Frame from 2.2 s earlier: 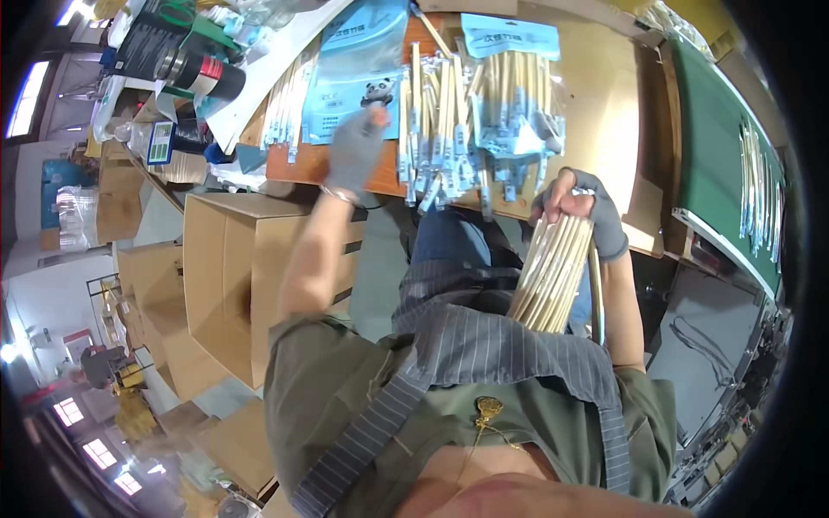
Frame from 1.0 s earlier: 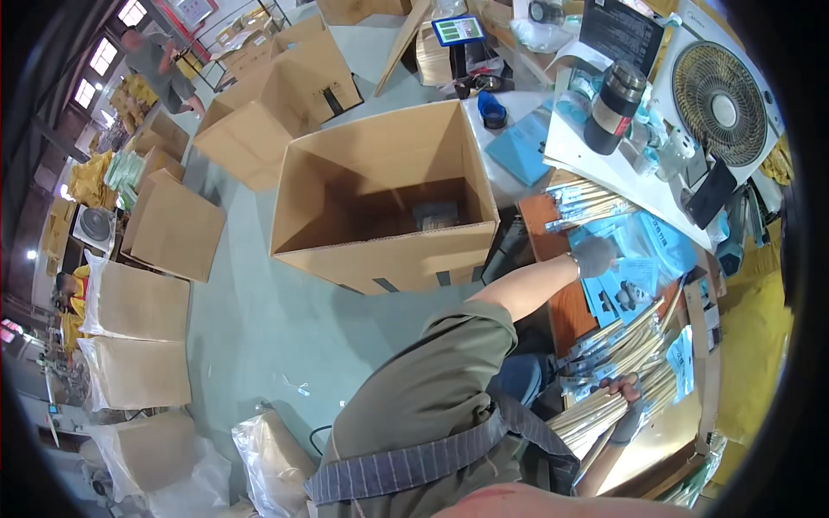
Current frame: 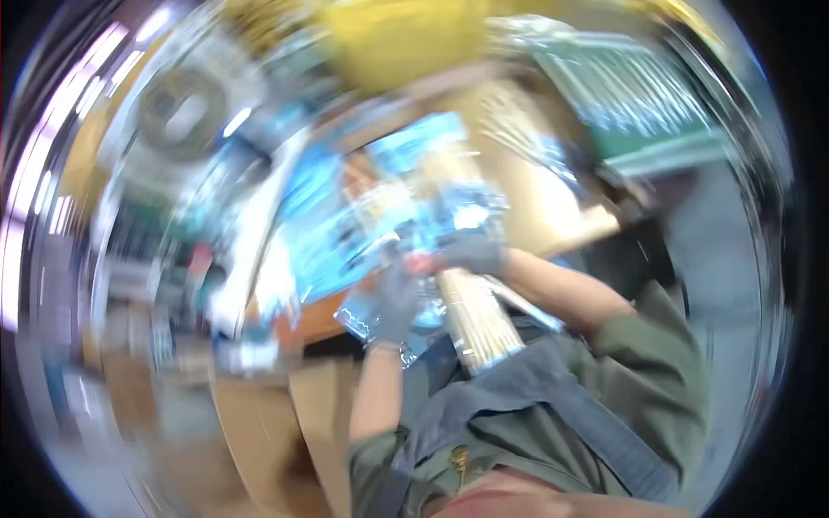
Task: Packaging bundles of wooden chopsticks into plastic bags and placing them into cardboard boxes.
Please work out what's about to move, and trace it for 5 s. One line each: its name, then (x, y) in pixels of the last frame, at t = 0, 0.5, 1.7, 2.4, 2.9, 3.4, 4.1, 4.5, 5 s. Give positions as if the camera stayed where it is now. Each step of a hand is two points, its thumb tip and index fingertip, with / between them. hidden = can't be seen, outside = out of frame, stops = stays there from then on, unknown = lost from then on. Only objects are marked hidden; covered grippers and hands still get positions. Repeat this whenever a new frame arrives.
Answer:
bundle of wrapped chopsticks: (477, 317) (534, 309) (557, 316) (391, 351) (231, 447) hidden hidden hidden hidden
blue panda plastic bag: (389, 304) (498, 229) (550, 241) (381, 297) (217, 444) (254, 443) hidden hidden hidden
few loose wrapped chopsticks: (525, 306) (571, 312) hidden hidden hidden hidden hidden hidden (502, 259)
left hand: (420, 267)/(423, 256) (486, 219)/(474, 232) (555, 379)/(546, 384) (281, 337)/(270, 346) (190, 451)/(199, 452) (236, 458)/(236, 461) (297, 307)/(300, 303) (327, 319)/(324, 308) (493, 203)/(506, 209)
right hand: (426, 269)/(429, 266) (522, 252)/(508, 247) (571, 391)/(554, 366) (318, 278)/(313, 225) (204, 405)/(199, 379) (321, 426)/(305, 422) (374, 317)/(370, 303) (560, 194)/(561, 171) (570, 292)/(560, 285)

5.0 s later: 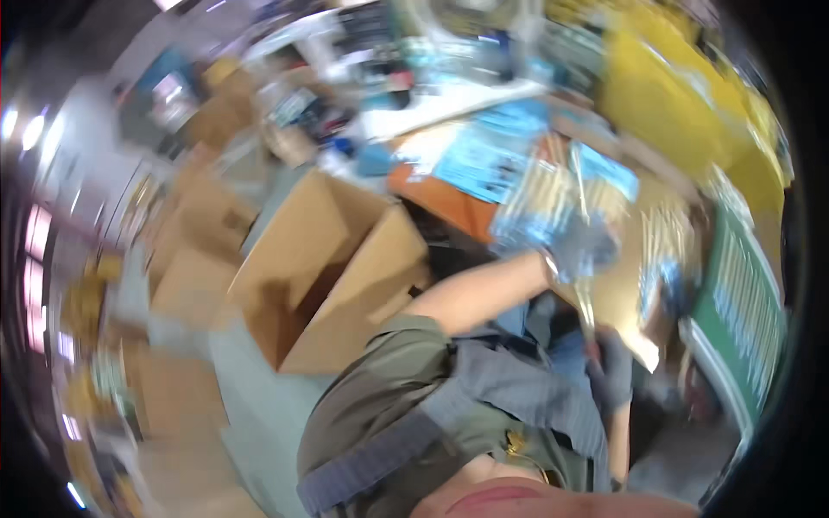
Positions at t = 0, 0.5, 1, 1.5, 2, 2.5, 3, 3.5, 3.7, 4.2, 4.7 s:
bundle of wrapped chopsticks: (667, 259) (667, 259) (667, 259) (667, 259) (667, 259) (667, 259) (667, 259) (667, 259) (667, 259) (674, 277) (663, 272)
few loose wrapped chopsticks: (583, 272) (640, 289) (626, 276) (637, 238) (650, 287) (680, 340) (665, 270) hidden hidden hidden hidden
left hand: (611, 229)/(615, 244) (595, 308)/(587, 323) (593, 287)/(586, 303) (598, 259)/(595, 284) (602, 281)/(594, 311) (631, 302)/(622, 324) (640, 296)/(636, 302) (686, 80)/(673, 93) (620, 216)/(620, 223) (424, 155)/(417, 150) (468, 158)/(468, 160)
right hand: (595, 348)/(595, 335) (679, 314)/(688, 309) (641, 290)/(627, 293) (606, 327)/(613, 312) (675, 241)/(659, 238) (760, 354)/(751, 341) unknown

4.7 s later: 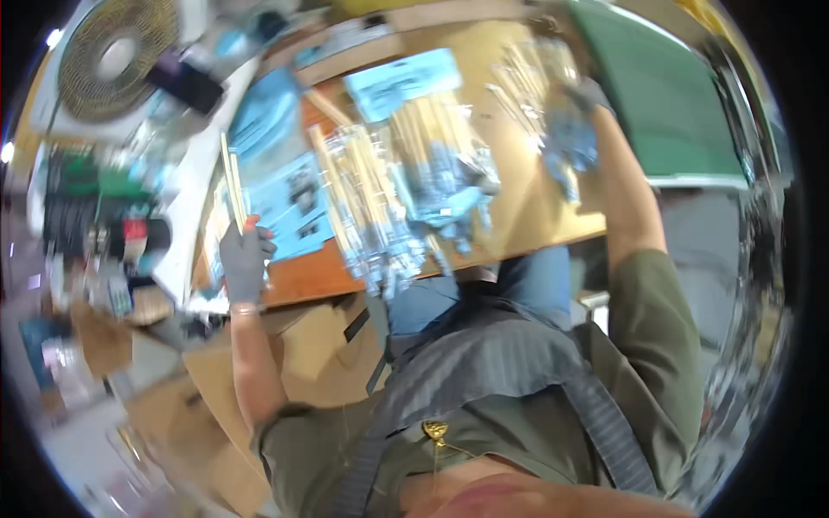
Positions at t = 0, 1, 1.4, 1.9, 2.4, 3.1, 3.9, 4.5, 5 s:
filled blue bag of chopsticks: (427, 140) (427, 140) (427, 140) (427, 140) (427, 140) (427, 140) (427, 140) (437, 123) (470, 110)
bundle of wrapped chopsticks: (551, 110) (565, 126) (544, 288) (502, 296) (483, 305) (545, 348) (561, 225) (560, 183) (560, 183)
blue panda plastic bag: (278, 168) (278, 168) (278, 168) (273, 165) (314, 195) (450, 197) (564, 212) (557, 164) (557, 164)
bundle of wrapped chopsticks: (365, 207) (365, 207) (365, 207) (365, 207) (365, 207) (365, 207) (365, 207) (365, 207) (402, 191)
left hand: (258, 224)/(261, 221) (582, 165)/(563, 103) (553, 272)/(557, 238) (283, 221)/(279, 211) (352, 219)/(334, 212) (478, 226)/(464, 223) (548, 305)/(542, 291) (364, 231)/(345, 229) (371, 192)/(363, 200)
right hand: (557, 85)/(568, 86) (585, 160)/(605, 76) (561, 247)/(526, 220) (491, 243)/(484, 250) (448, 263)/(421, 219) (582, 330)/(541, 262) (573, 306)/(564, 281) (439, 125)/(474, 78) (373, 147)/(420, 116)

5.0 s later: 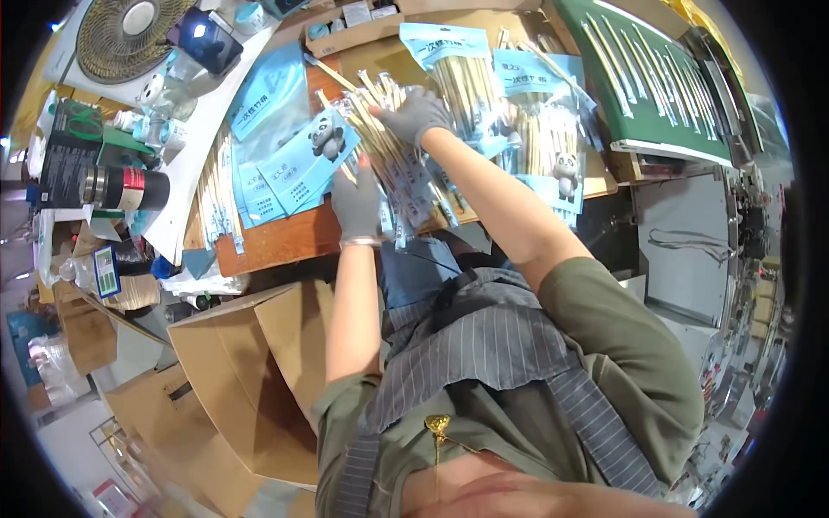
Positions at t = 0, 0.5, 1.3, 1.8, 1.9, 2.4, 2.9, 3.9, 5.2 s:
filled blue bag of chopsticks: (460, 91) (460, 91) (460, 91) (460, 91) (460, 91) (460, 91) (460, 91) (460, 91) (404, 79)
bundle of wrapped chopsticks: (395, 155) (415, 235) (383, 113) (368, 102) (364, 95) (454, 253) (479, 257) (450, 273) (333, 129)
blue panda plastic bag: (291, 136) (291, 136) (291, 136) (291, 136) (291, 136) (291, 136) (280, 143) (450, 260) (342, 145)
left hand: (365, 156)/(357, 169) (407, 230)/(395, 225) (390, 121)/(382, 111) (383, 111)/(358, 95) (399, 129)/(368, 97) (439, 243)/(441, 207) (299, 197)/(288, 196) (463, 319)/(446, 322) (405, 55)/(389, 47)
right hand: (367, 117)/(410, 92) (419, 223)/(409, 214) (372, 105)/(372, 96) (355, 106)/(356, 65) (373, 122)/(371, 53) (421, 206)/(400, 194) (457, 200)/(444, 205) (493, 310)/(492, 285) (457, 54)/(457, 45)

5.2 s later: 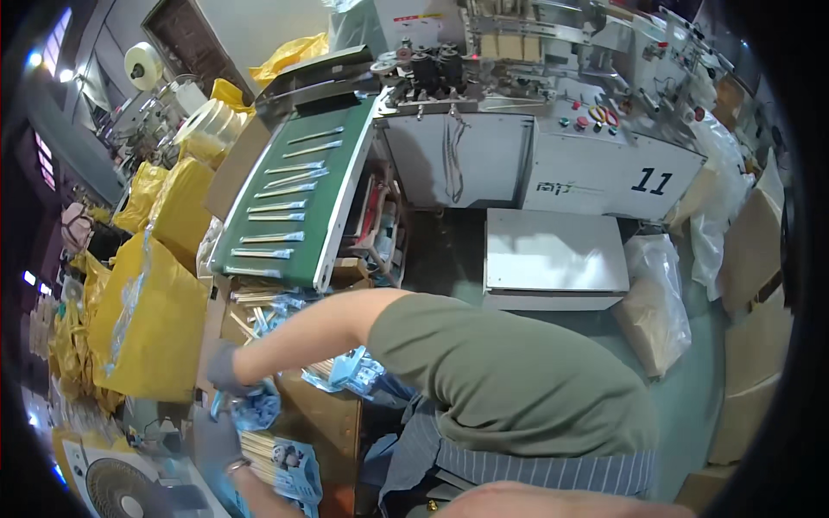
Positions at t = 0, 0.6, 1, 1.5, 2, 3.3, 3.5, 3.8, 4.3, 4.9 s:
filled blue bag of chopsticks: (253, 404) (243, 417) (215, 455) (281, 463) (272, 454) (284, 434) (286, 427) (315, 465) outside hidden
bundle of wrapped chopsticks: (343, 369) (343, 369) (343, 369) (343, 369) (343, 369) (343, 369) (343, 369) (343, 369) (346, 380) (350, 393)
blue panda plastic bag: (339, 366) (339, 366) (339, 366) (339, 366) (339, 366) (339, 366) (339, 366) (339, 366) (339, 366) (327, 393)
blue panda plastic bag: (278, 466) (278, 466) (278, 466) (278, 466) (278, 466) (249, 398) hidden hidden hidden hidden
left hand: (225, 413)/(219, 416) (187, 438)/(185, 444) (211, 498)/(201, 493) (285, 489)/(295, 490) (315, 475)/(294, 481) (278, 450)/(276, 463) (272, 448)/(283, 456) (327, 517)/(324, 503) outside (338, 442)/(343, 433)
right hand: (231, 387)/(227, 380) (189, 385)/(194, 376) (220, 438)/(219, 429) (269, 450)/(275, 441) (305, 452)/(285, 444) (286, 430)/(274, 388) (284, 434)/(281, 409) (316, 501)/(306, 496) outside/(318, 515) (352, 393)/(330, 369)

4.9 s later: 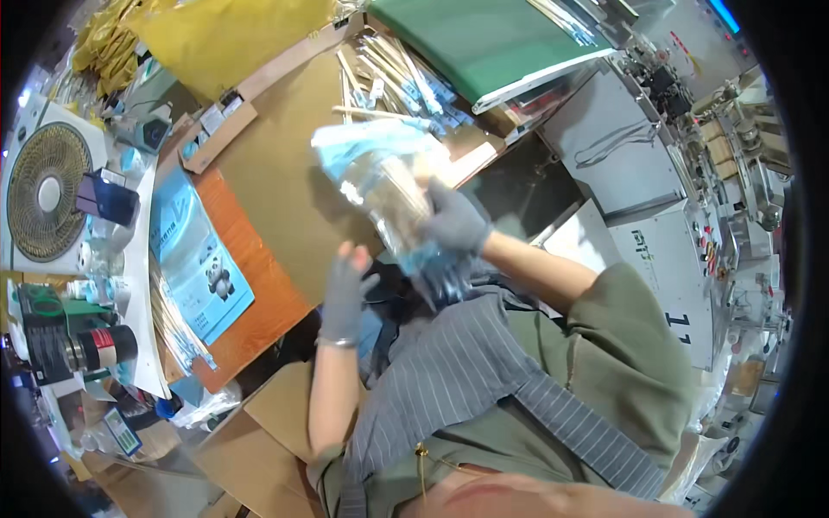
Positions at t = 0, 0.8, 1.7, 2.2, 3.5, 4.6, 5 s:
bundle of wrapped chopsticks: (404, 220) (260, 203) stops
blue panda plastic bag: (391, 201) (253, 189) stops
bundle of wrapped chopsticks: (402, 84) (383, 106) (329, 107) (406, 241) (391, 266) (427, 259) (366, 152)
blue panda plastic bag: (197, 256) (197, 256) (197, 256) (197, 256) (182, 231) (391, 255) (319, 124)
left hand: (350, 255)/(353, 248) (360, 88)/(350, 105) (361, 162)/(343, 135) (379, 244)/(368, 224) (196, 266)/(194, 287) (450, 296)/(440, 299) (248, 74)/(235, 85)
right hand: (416, 223)/(413, 182) (379, 93)/(391, 91) (336, 149)/(316, 92) (365, 214)/(329, 215) (363, 219)/(330, 219) (462, 273)/(446, 248) (334, 19)/(341, 11)

